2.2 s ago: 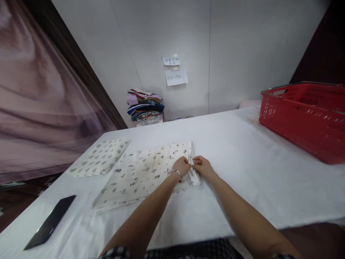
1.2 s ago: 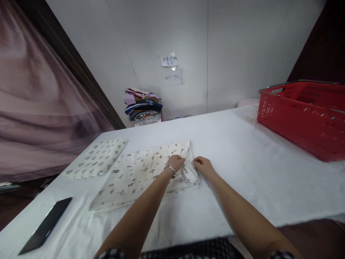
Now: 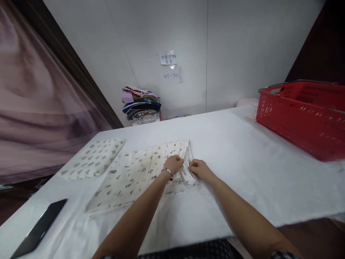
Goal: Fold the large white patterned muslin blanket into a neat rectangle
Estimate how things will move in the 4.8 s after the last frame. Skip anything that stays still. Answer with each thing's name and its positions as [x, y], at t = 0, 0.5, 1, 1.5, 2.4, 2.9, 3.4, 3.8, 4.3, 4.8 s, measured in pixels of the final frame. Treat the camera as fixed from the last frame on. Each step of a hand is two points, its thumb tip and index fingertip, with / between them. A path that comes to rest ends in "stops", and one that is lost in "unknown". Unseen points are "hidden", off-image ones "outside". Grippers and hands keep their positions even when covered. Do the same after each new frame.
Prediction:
large white patterned muslin blanket: [144, 174] [145, 174] [145, 175] [145, 174] [145, 174] [144, 174] [146, 173] [149, 172] [152, 173] [156, 175]
left hand: [182, 161]/[181, 164] [185, 164]/[183, 165] [183, 162]/[181, 167] [182, 159]/[180, 164] [182, 160]/[180, 165] [185, 160]/[184, 165] [185, 168]/[189, 166] [172, 173]/[173, 164] [133, 181]/[131, 173] [117, 186]/[110, 183]

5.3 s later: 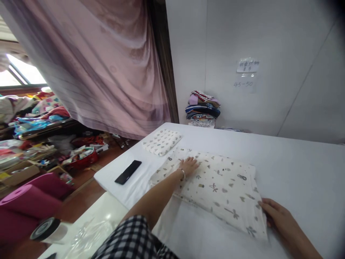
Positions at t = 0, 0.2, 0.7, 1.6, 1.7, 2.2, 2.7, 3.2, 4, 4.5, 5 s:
large white patterned muslin blanket: [210, 183] [212, 184] [211, 184] [203, 178] [204, 177] [205, 178] [205, 179] [205, 179] [205, 178] [207, 179] [204, 178]
left hand: [197, 164]/[196, 159] [182, 155]/[179, 151] [191, 153]/[187, 147] [274, 250]/[266, 217] [269, 247]/[267, 216] [249, 216]/[253, 214] [243, 213]/[247, 209] [248, 212]/[244, 214] [249, 221]/[246, 223] [259, 221]/[249, 225] [256, 227]/[248, 221]
right hand: [258, 202]/[259, 205] [257, 201]/[258, 205] [257, 201]/[258, 204] [260, 198]/[260, 200] [260, 199]/[262, 200] [258, 199]/[257, 197] [256, 198]/[251, 204] [255, 203]/[255, 211] [261, 220]/[257, 221] [265, 224]/[266, 226] [269, 221]/[270, 224]

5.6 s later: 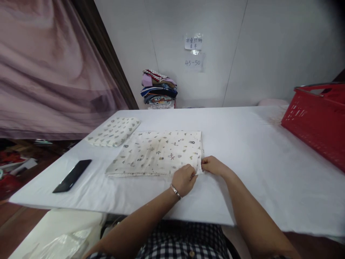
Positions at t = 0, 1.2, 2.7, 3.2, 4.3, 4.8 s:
right hand: [202, 168]/[203, 169] [205, 170]/[202, 166] [207, 148]/[207, 150] [197, 132]/[201, 129] [203, 121]/[197, 129] [199, 132]/[198, 131]

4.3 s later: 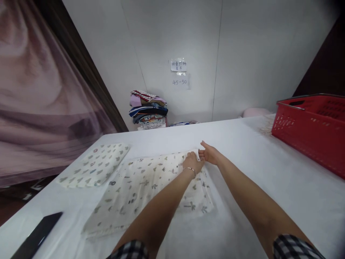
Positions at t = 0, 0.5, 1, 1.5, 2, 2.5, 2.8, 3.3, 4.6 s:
left hand: [203, 160]/[196, 157] [190, 155]/[190, 157] unknown
right hand: [202, 142]/[196, 150] [199, 154]/[197, 153] [197, 155]/[194, 153] [197, 155]/[195, 156] [195, 153]/[191, 154] [199, 152]/[196, 153] [203, 150]/[200, 151] [202, 154]/[202, 157] [200, 154]/[201, 154]

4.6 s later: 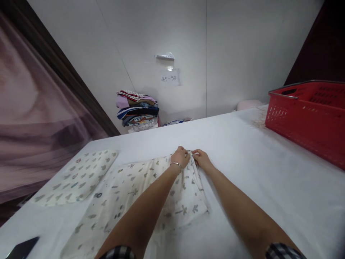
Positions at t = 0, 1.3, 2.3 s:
right hand: [192, 155]/[193, 155] [193, 154]/[195, 150] [194, 153]/[194, 147]

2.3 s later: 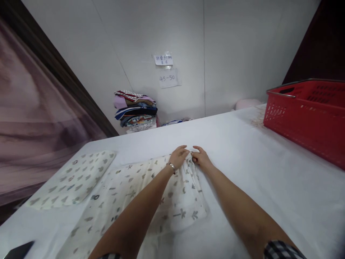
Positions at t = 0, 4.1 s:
large white patterned muslin blanket: [139, 199] [144, 190]
left hand: [186, 152]/[187, 152] [96, 211]/[92, 210]
right hand: [192, 153]/[193, 147] [195, 167]/[195, 165]

